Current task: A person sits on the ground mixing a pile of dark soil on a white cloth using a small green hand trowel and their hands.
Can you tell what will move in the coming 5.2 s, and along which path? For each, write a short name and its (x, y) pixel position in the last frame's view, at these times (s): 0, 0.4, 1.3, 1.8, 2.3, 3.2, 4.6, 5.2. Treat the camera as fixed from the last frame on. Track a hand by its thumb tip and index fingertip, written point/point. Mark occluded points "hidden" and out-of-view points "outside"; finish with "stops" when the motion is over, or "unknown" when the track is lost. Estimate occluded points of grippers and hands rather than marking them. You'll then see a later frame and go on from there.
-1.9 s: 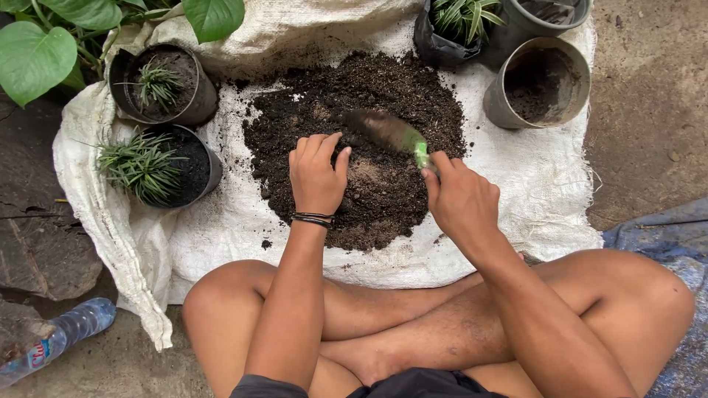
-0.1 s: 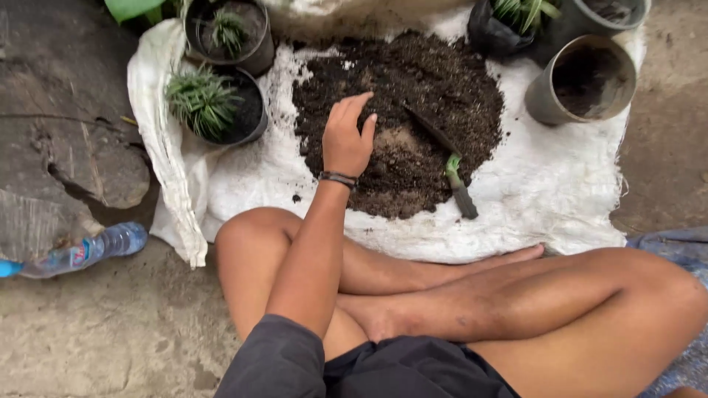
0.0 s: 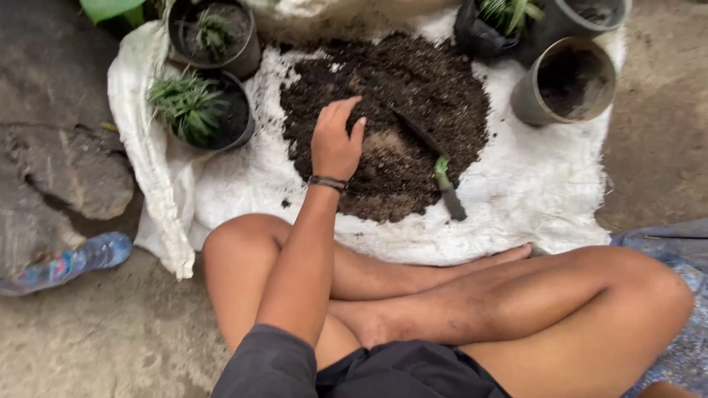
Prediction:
small green hand trowel: (436, 157) (438, 162) (429, 97) (431, 87) (418, 108) (408, 111) (375, 52) (354, 48)
pile of dark soil: (387, 126) (387, 126) (379, 123) (382, 123) (380, 125) (377, 123) (378, 115) (372, 108)
white woven sack cloth: (367, 135) (367, 135) (367, 135) (367, 135) (367, 135) (367, 135) (361, 109) (360, 118)
left hand: (361, 119)/(360, 100) (366, 125)/(361, 108) (373, 124)/(364, 95) (355, 120)/(338, 98) (342, 114)/(330, 98) (326, 108)/(310, 94) outside unknown
right hand: (641, 230)/(620, 212) (463, 198)/(471, 190) (452, 135)/(455, 124) (447, 131)/(451, 117) (448, 149)/(449, 132) (445, 135)/(445, 123) (402, 64)/(397, 47) (394, 58)/(383, 40)

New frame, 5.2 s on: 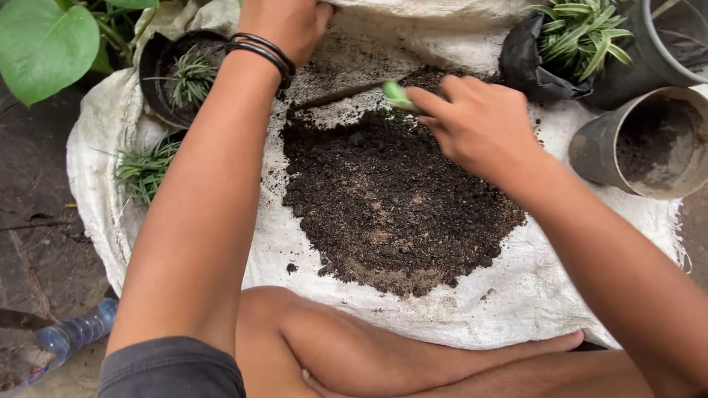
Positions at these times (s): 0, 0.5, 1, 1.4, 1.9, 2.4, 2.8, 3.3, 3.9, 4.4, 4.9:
small green hand trowel: (374, 90) (370, 126) (393, 118) (462, 171) (494, 129) (482, 118) (475, 97) (457, 110) (558, 171) (479, 201) (484, 202)
pile of dark soil: (400, 193) (403, 188) (408, 195) (413, 199) (416, 193) (419, 195) (422, 196) (421, 196) (423, 183) (416, 213) (419, 198)
white woven sack cloth: (380, 176) (377, 175) (385, 190) (385, 190) (385, 190) (385, 190) (388, 183) (389, 180) (377, 182) stops
right hand: (427, 107)/(413, 86) (422, 143)/(411, 127) (436, 147)/(437, 132) (510, 209)/(513, 185) (513, 182)/(521, 160) (517, 161)/(523, 138) (515, 137)/(518, 113) (501, 134)/(503, 116) (543, 224)/(551, 213) (497, 256)/(501, 245) (482, 251)/(486, 239)

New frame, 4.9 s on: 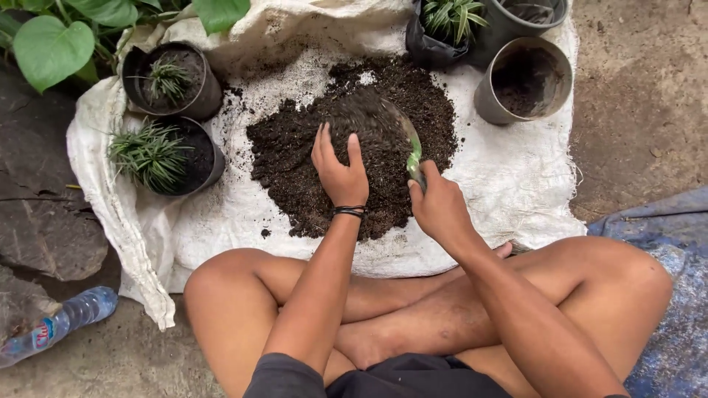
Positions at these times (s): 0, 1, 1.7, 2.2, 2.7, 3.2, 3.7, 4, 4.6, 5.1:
small green hand trowel: (410, 140) (385, 147) (403, 109) (377, 121) (439, 123) (439, 124) (456, 121) (433, 133) (414, 117) (412, 118)
pile of dark soil: (360, 146) (350, 144) (347, 145) (350, 145) (343, 149) (351, 142) (356, 151) (356, 148) (349, 144) (352, 143)
left hand: (351, 133)/(328, 120) (304, 152)/(284, 135) (294, 142)/(280, 128) (298, 140)/(287, 119) (311, 143)/(301, 125) (332, 168)/(323, 165) (280, 85)/(235, 49) (308, 171)/(300, 162) (309, 141)/(304, 136) (311, 136)/(308, 140)
right hand: (416, 180)/(420, 174) (414, 190)/(414, 176) (436, 143)/(434, 126) (417, 144)/(413, 129) (448, 160)/(450, 152) (452, 167)/(456, 155) (466, 169)/(472, 157) (448, 172)/(450, 161) (432, 166)/(435, 150) (430, 167)/(433, 152)

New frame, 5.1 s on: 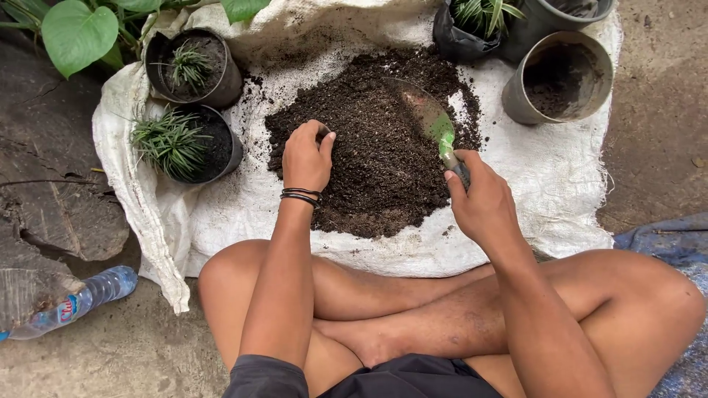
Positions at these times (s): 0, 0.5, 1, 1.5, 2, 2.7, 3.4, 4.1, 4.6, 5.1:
small green hand trowel: (435, 122) (441, 126) (437, 127) (436, 126) (456, 117) (428, 134) (400, 142) (398, 143) (369, 161) (373, 156)
left hand: (329, 134)/(326, 138) (316, 86)/(310, 76) (370, 137)/(369, 132) (371, 130)/(368, 131) (385, 123)/(378, 112) (360, 112)/(332, 67) (345, 168)/(319, 135) (314, 156)/(301, 139) (299, 153)/(289, 143) (305, 155)/(295, 144)
right hand: (451, 174)/(454, 157) (454, 174)/(456, 158) (454, 176)/(454, 161) (453, 177)/(453, 161) (469, 168)/(469, 154) (450, 177)/(447, 165) (419, 190)/(419, 179) (418, 195)/(417, 179) (401, 197)/(396, 176) (404, 191)/(398, 176)

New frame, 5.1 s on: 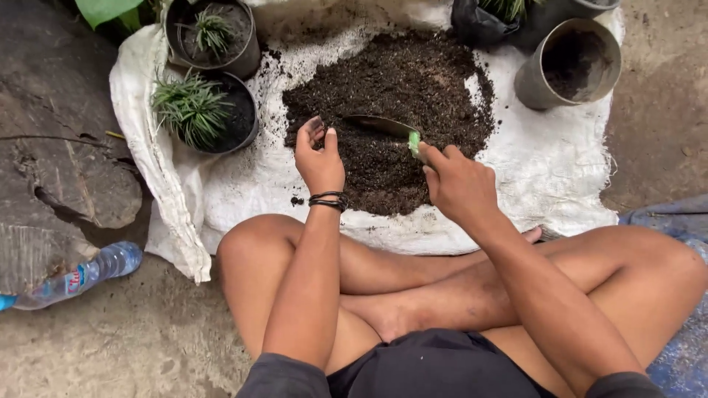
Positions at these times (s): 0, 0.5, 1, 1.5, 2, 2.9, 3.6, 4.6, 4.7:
small green hand trowel: (398, 132) (397, 123) (401, 119) (399, 129) (491, 98) (402, 124) (379, 126) (382, 127) (388, 120)
left hand: (328, 129)/(317, 118) (326, 129)/(318, 121) (337, 127)/(327, 113) (339, 123)/(314, 109) (331, 109)/(320, 92) (285, 115)/(285, 105) (298, 110)/(295, 103) (293, 108)/(291, 99) (292, 107)/(291, 96)
right hand: (428, 167)/(422, 152) (428, 164)/(417, 146) (428, 156)/(420, 141) (432, 162)/(425, 141) (496, 151)/(499, 132) (426, 164)/(418, 143) (411, 158)/(401, 139) (413, 161)/(405, 142) (416, 161)/(408, 145)

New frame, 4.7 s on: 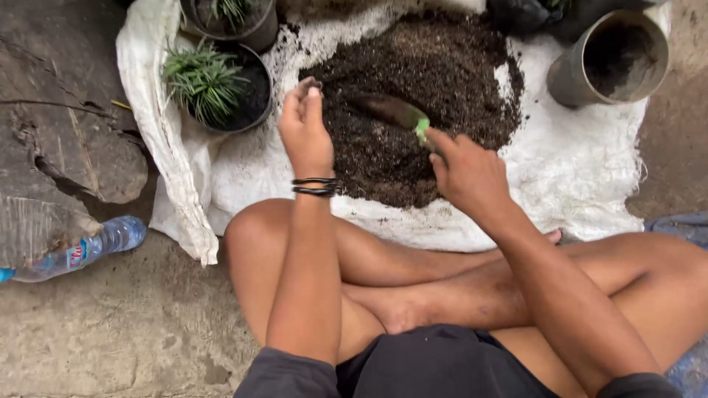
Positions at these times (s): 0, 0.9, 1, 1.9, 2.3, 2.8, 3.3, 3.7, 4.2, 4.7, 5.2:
small green hand trowel: (407, 117) (325, 153) (327, 157) (326, 152) (344, 158) (346, 162) (338, 182) (340, 182) (334, 197) (334, 193) (362, 194)
left hand: (310, 97)/(308, 86) (270, 108)/(279, 93) (269, 106)/(278, 92) (261, 108)/(269, 94) (265, 108)/(271, 92) (261, 109)/(267, 93) (257, 108)/(263, 92) (257, 108)/(262, 92) (259, 108)/(265, 92) (252, 108)/(255, 90) (244, 108)/(249, 92)
right hand: (433, 162)/(426, 144) (348, 193)/(350, 187) (348, 194)/(353, 189) (354, 189)/(358, 183) (369, 200)/(366, 171) (374, 203)/(368, 177) (376, 212)/(362, 187) (379, 209)/(367, 186) (369, 208)/(358, 196) (378, 214)/(366, 198) (400, 204)/(386, 195)

